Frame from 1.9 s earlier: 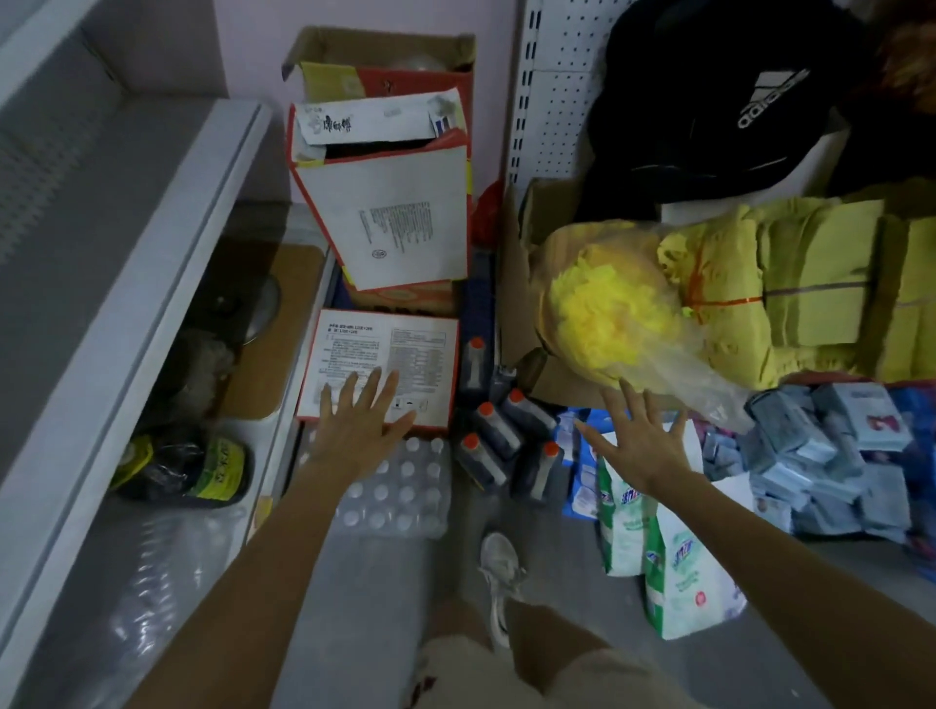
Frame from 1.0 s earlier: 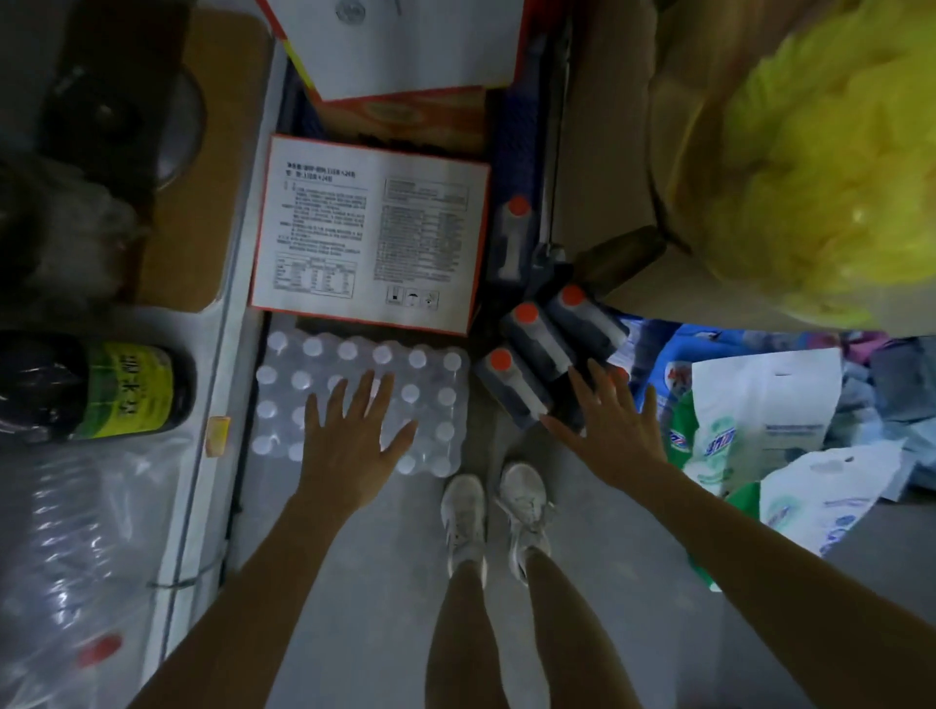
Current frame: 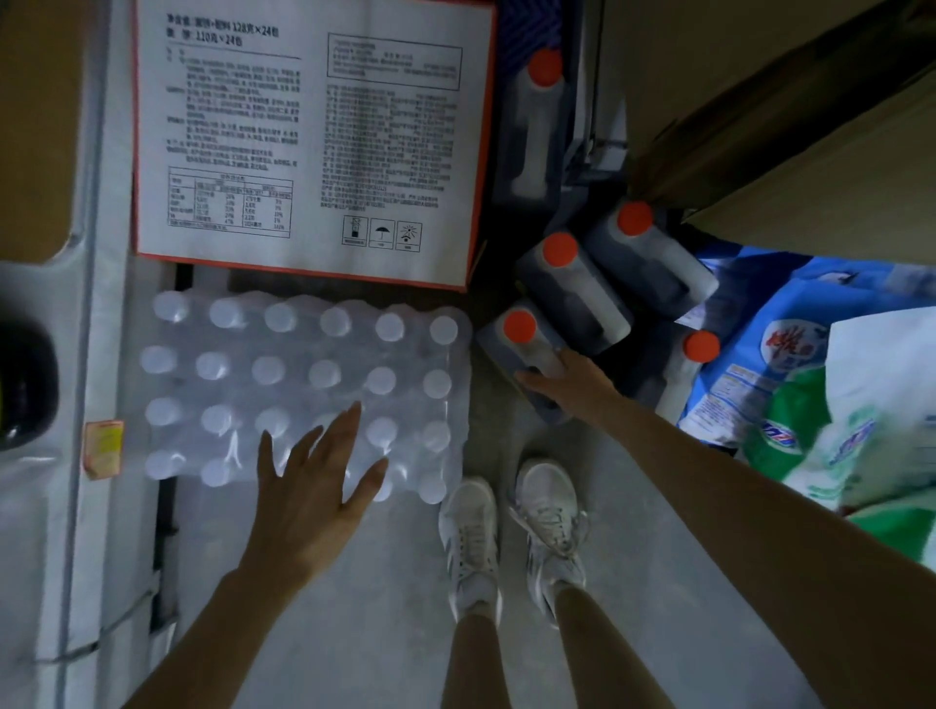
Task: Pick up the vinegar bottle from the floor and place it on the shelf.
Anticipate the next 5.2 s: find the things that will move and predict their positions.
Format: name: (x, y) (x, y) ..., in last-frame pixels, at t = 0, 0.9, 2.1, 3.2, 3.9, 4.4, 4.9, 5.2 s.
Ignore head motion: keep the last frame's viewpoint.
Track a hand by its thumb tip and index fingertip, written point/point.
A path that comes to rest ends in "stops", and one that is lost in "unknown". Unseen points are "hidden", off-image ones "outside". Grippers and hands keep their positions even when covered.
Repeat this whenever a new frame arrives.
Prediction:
red-capped dark vinegar jug: (531, 358) (529, 411) hidden hidden hidden hidden hidden hidden
left hand: (385, 454)/(360, 415) (373, 429)/(218, 297) unknown
right hand: (512, 376)/(535, 371) (513, 419)/(562, 375) unknown

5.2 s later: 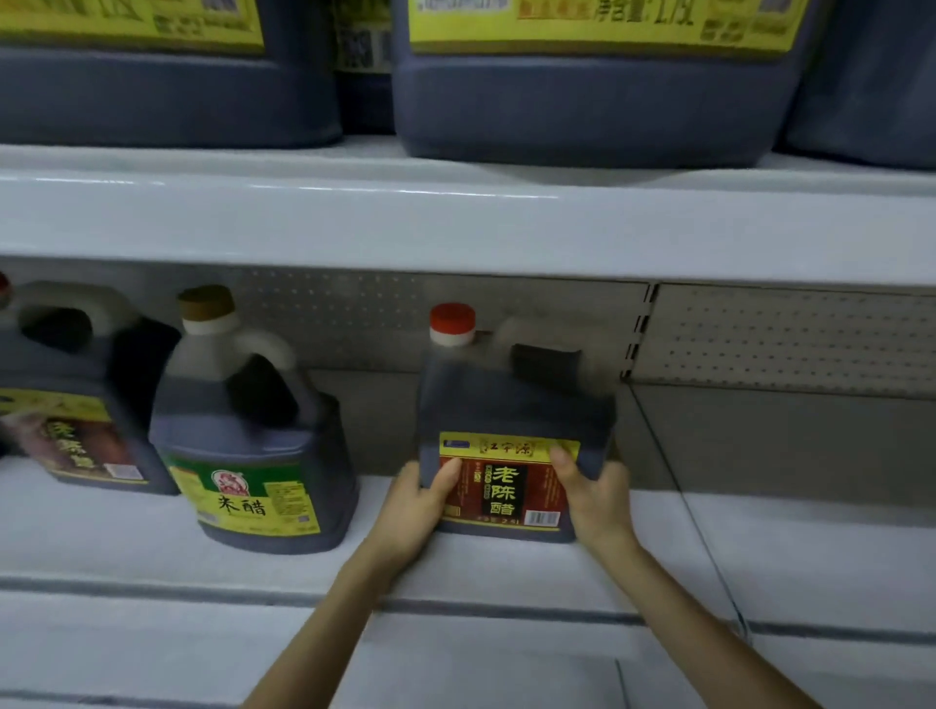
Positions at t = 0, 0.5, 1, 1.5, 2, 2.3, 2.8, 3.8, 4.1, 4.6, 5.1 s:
red-capped dark vinegar jug: (512, 431) (520, 420) (517, 411) (517, 411) (517, 411) hidden hidden hidden hidden hidden hidden
left hand: (466, 452)/(465, 463) (460, 468)/(451, 471) (466, 547)/(409, 457) outside/(707, 651) outside unknown
right hand: (532, 448)/(541, 454) (543, 456)/(537, 462) (629, 659)/(691, 573) outside unknown

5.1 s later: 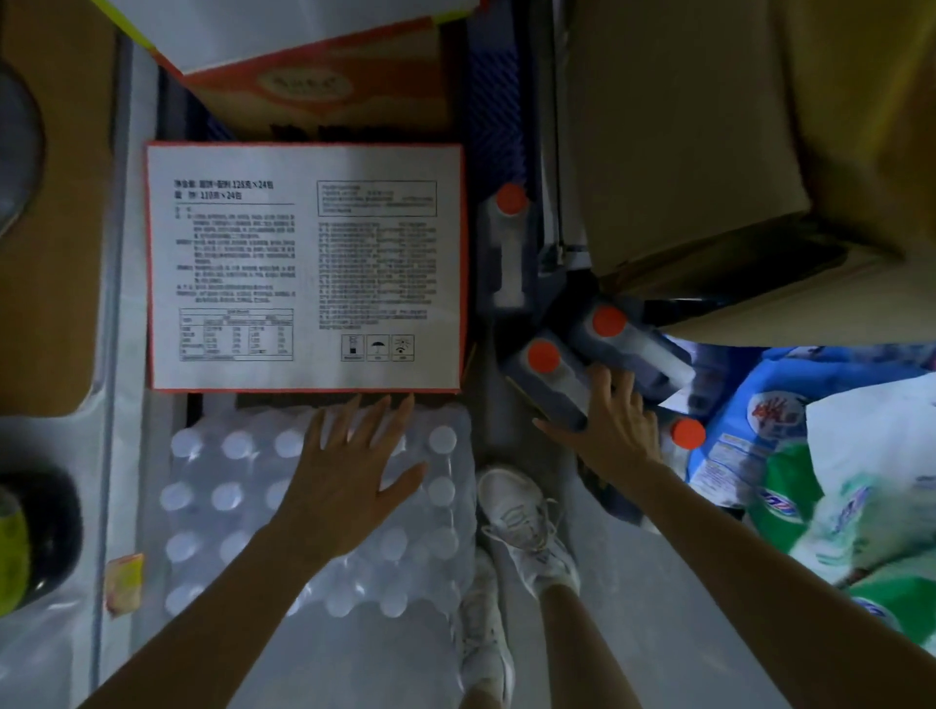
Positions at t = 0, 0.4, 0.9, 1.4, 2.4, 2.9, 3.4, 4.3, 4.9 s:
red-capped dark vinegar jug: (556, 382) (558, 387) (549, 433) (484, 444) (244, 543) outside hidden hidden hidden
left hand: (420, 453)/(392, 424) (447, 437)/(413, 417) (463, 480)/(410, 358) (430, 566)/(393, 400) outside/(50, 654) unknown
right hand: (540, 424)/(596, 373) (538, 397)/(569, 403) (521, 420)/(584, 422) (417, 529)/(518, 462) (79, 547)/(170, 521) unknown

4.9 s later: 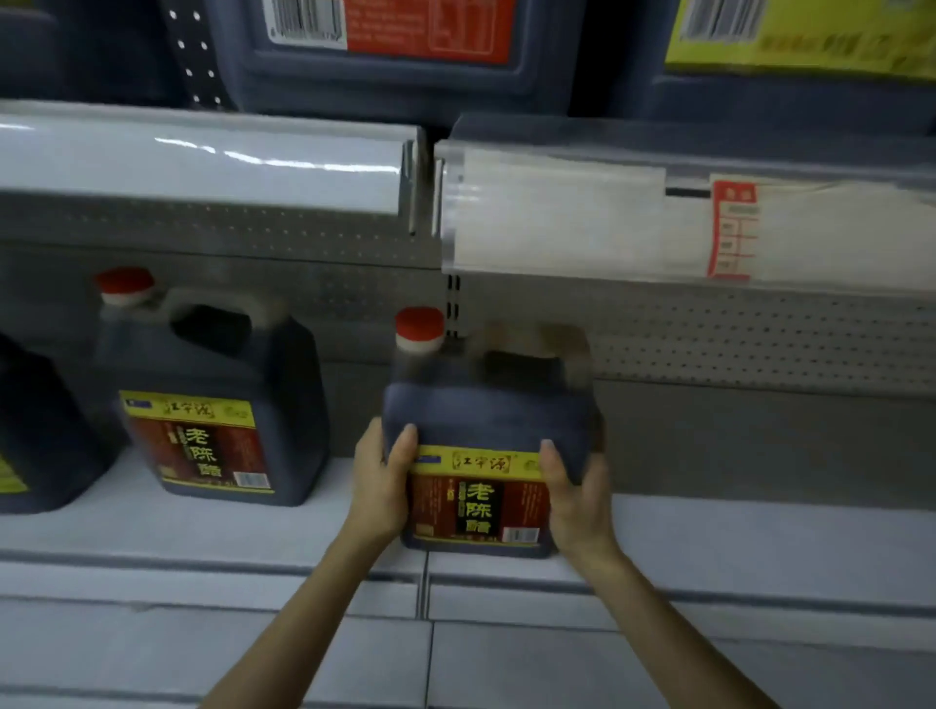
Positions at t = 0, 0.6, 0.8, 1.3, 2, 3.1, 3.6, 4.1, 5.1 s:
red-capped dark vinegar jug: (490, 443) (492, 431) (487, 429) (474, 430) stops
left hand: (420, 419)/(422, 422) (431, 419)/(441, 430) (420, 417)/(434, 424) (476, 509)/(399, 432) outside outside outside outside outside
right hand: (531, 441)/(544, 432) (524, 442)/(539, 440) (528, 444)/(528, 454) (756, 698)/(771, 544) unknown

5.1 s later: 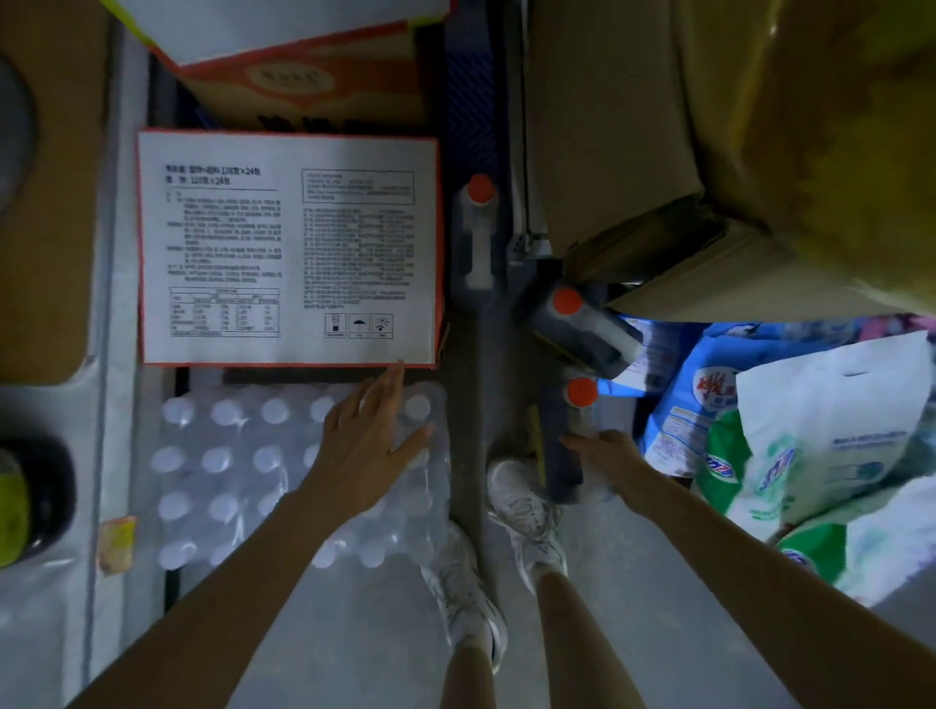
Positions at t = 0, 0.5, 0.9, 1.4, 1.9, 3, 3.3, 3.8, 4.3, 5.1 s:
red-capped dark vinegar jug: (567, 436) (464, 451) (95, 639) hidden hidden hidden hidden hidden hidden hidden
left hand: (439, 420)/(396, 365) (397, 500)/(326, 360) unknown
right hand: (563, 441)/(572, 452) (438, 441)/(492, 431) (107, 666)/(286, 451) unknown

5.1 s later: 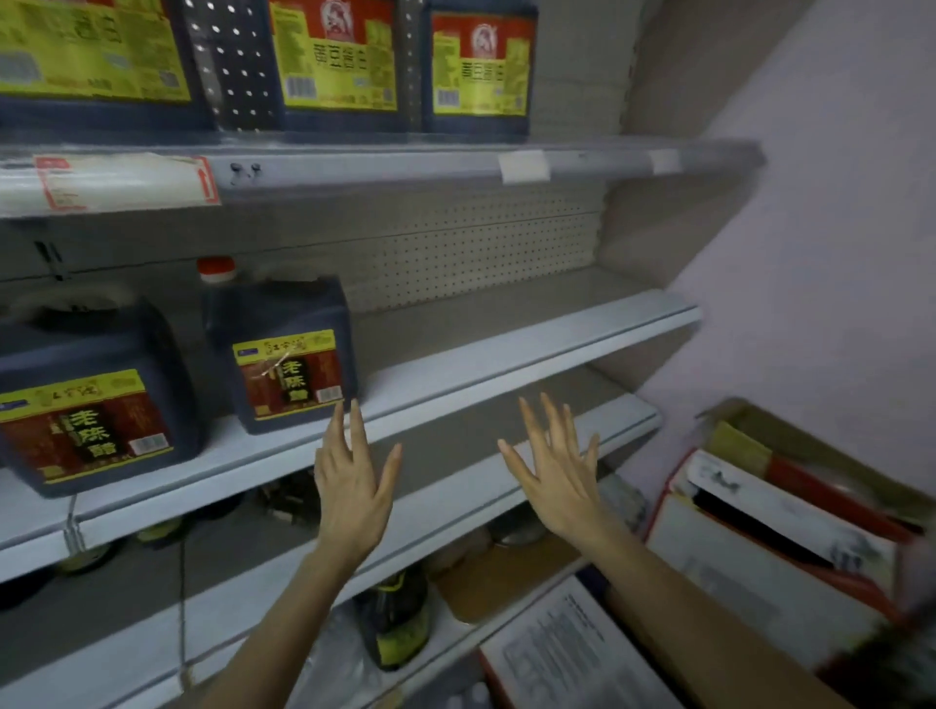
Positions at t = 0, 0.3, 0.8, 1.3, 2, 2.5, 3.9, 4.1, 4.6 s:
left hand: (396, 445)/(352, 401) (488, 486)/(443, 429) (591, 423)/(557, 364) (605, 504)/(593, 451) (643, 701)/(619, 665) outside outside outside outside
right hand: (511, 446)/(524, 394) (609, 482)/(628, 436) (766, 492)/(811, 460) (838, 652)/(899, 649) outside outside outside outside outside

